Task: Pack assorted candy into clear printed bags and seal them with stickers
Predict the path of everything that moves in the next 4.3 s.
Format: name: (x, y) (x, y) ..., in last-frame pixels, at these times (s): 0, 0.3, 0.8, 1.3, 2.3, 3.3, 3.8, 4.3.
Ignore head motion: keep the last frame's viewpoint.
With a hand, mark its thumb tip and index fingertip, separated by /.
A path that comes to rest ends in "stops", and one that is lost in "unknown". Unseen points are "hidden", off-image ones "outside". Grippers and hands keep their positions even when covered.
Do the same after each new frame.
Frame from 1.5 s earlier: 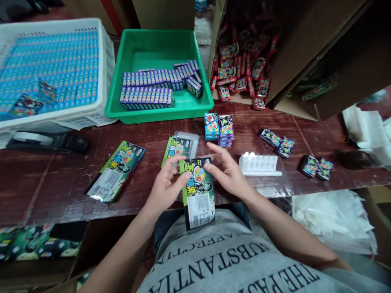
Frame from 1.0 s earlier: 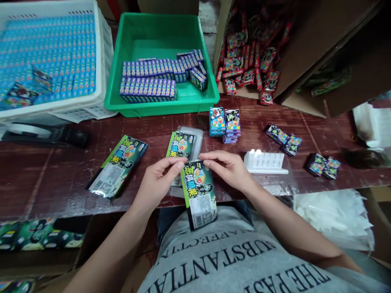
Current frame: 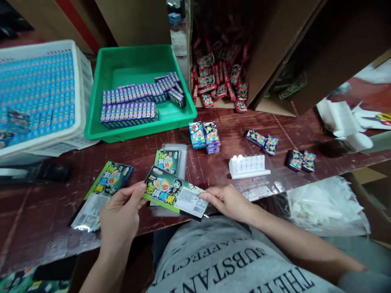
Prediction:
green printed candy bag: (175, 194) (173, 195) (165, 192) (171, 214) (174, 210) (186, 195) (194, 185) (194, 185)
pair of blue and purple candy boxes: (204, 133) (203, 132) (217, 158) (207, 191) (210, 198) (215, 188) hidden hidden
red candy box: (241, 106) (241, 106) (241, 106) (241, 106) (241, 106) (241, 106) (241, 106) (240, 93)
left hand: (145, 186)/(141, 188) (145, 188)/(137, 184) (181, 203)/(179, 175) (184, 227)/(182, 194) (188, 222)/(187, 191) unknown
right hand: (202, 196)/(205, 206) (205, 160)/(197, 116) (218, 179)/(205, 143) (209, 210)/(199, 185) (222, 213)/(209, 188) (221, 205)/(210, 174) (272, 104)/(278, 97) (294, 79)/(293, 82)

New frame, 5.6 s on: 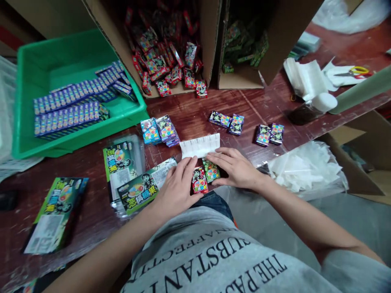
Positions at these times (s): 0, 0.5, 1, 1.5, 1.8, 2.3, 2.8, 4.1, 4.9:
green printed candy bag: (147, 187) (147, 187) (151, 196) (150, 203) (151, 203) (147, 189) (158, 200) (184, 181) (190, 178)
red candy box: (199, 180) (200, 183) (186, 182) (182, 189) (177, 192) hidden hidden hidden hidden
green candy box: (211, 168) (213, 181) (199, 178) (190, 188) (187, 191) (171, 167) hidden hidden hidden
white sticker sheet: (200, 146) (200, 146) (200, 146) (200, 146) (200, 146) (200, 146) (200, 146) (200, 146) (204, 139)
left hand: (202, 190)/(198, 157) (197, 199)/(189, 159) (159, 210)/(158, 177) (159, 213)/(158, 183) (161, 213)/(159, 184) (165, 199)/(145, 170) (155, 185)/(143, 170) (188, 160)/(187, 162) (196, 154)/(194, 156)
right hand: (216, 188)/(207, 159) (208, 197)/(199, 164) (196, 197)/(183, 167) (186, 204)/(172, 180) (194, 209)/(179, 176) (182, 197)/(167, 165) (174, 171)/(173, 157) (208, 133)/(201, 129) (216, 136)/(215, 134)

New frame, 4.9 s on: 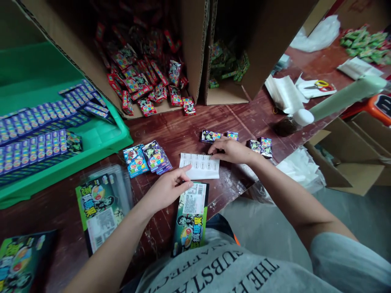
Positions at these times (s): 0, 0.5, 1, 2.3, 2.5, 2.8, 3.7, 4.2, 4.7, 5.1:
green printed candy bag: (191, 216) (191, 217) (192, 225) outside outside outside outside stops
green printed candy bag: (99, 212) (99, 212) (99, 212) (99, 212) (99, 212) (99, 212) (101, 228) (50, 264) (92, 284) (136, 246)
white sticker sheet: (200, 166) (199, 167) (183, 198) stops
left hand: (193, 184)/(191, 186) (193, 185)/(190, 187) (189, 199)/(189, 197) outside outside outside (53, 262)/outside (39, 270)/(49, 250) outside/(98, 261) (107, 245)/(125, 239)
right hand: (212, 158)/(210, 156) (215, 160)/(217, 161) (196, 197)/(185, 176) outside outside outside (91, 229)/(87, 199) (53, 242)/(59, 213) unknown

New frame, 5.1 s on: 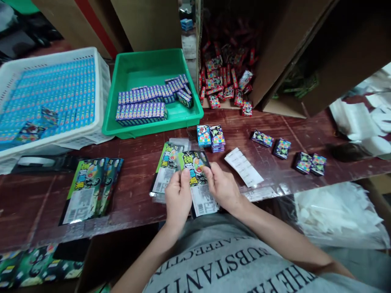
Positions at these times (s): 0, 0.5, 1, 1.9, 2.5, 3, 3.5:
green printed candy bag: (199, 182) (203, 193) (207, 201) (209, 205) (198, 205) (156, 190) (152, 197)
pair of blue and purple candy boxes: (210, 134) (210, 134) (210, 134) (210, 134) (210, 136) (208, 188) (200, 187)
left hand: (188, 170)/(192, 176) (194, 175)/(174, 154) (190, 171)/(193, 171) (200, 169)/(200, 171) (205, 172)/(201, 173) (133, 171)/(135, 176) (127, 185)/(128, 186)
right hand: (204, 168)/(203, 172) (218, 181)/(218, 161) (216, 173)/(209, 162) (211, 168)/(213, 171) (206, 147)/(199, 126) (213, 210)/(200, 175) (201, 206)/(188, 180)

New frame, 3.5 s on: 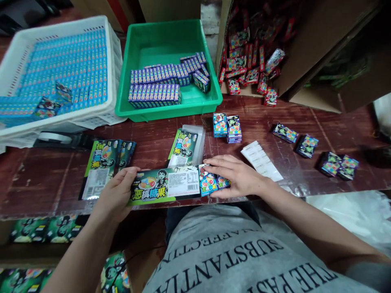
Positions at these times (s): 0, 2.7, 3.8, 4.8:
green printed candy bag: (165, 185) (223, 156) (223, 156) (219, 180)
red candy box: (271, 97) (271, 97) (293, 167) (255, 183)
green candy box: hidden hidden (307, 164) (285, 184)
right hand: (215, 199)/(203, 171) (333, 68)/(334, 62) (318, 165)/(321, 167) (272, 208)/(266, 171)

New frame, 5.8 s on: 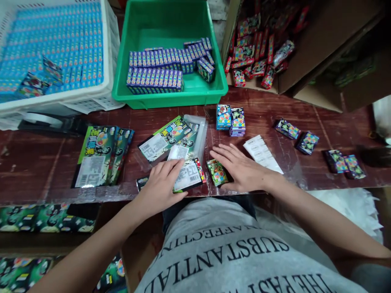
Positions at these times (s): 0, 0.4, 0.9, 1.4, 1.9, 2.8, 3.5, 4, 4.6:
green printed candy bag: (175, 177) (179, 177) (198, 167) (219, 158) (233, 177) (252, 175) (271, 175) (261, 176) (272, 184)
green candy box: (217, 172) (218, 168) (224, 153) (240, 147) hidden hidden hidden hidden hidden
white sticker sheet: (263, 155) (263, 155) (263, 155) (263, 155) (263, 155) (263, 155) (272, 151) (265, 153) (265, 153)
left hand: (184, 190)/(186, 161) (189, 190)/(190, 158) (205, 177)/(203, 146) (221, 171)/(213, 136) (223, 168)/(212, 147) (237, 154)/(235, 154) (264, 154)/(259, 157) (260, 152)/(257, 154) (266, 164)/(260, 161)
right hand: (219, 191)/(208, 155) (224, 185)/(210, 158) (232, 163)/(214, 143) (240, 167)/(225, 135) (239, 160)/(232, 152) (253, 158)/(249, 156) (287, 150)/(283, 144) (292, 149)/(290, 148) (270, 164)/(272, 145)

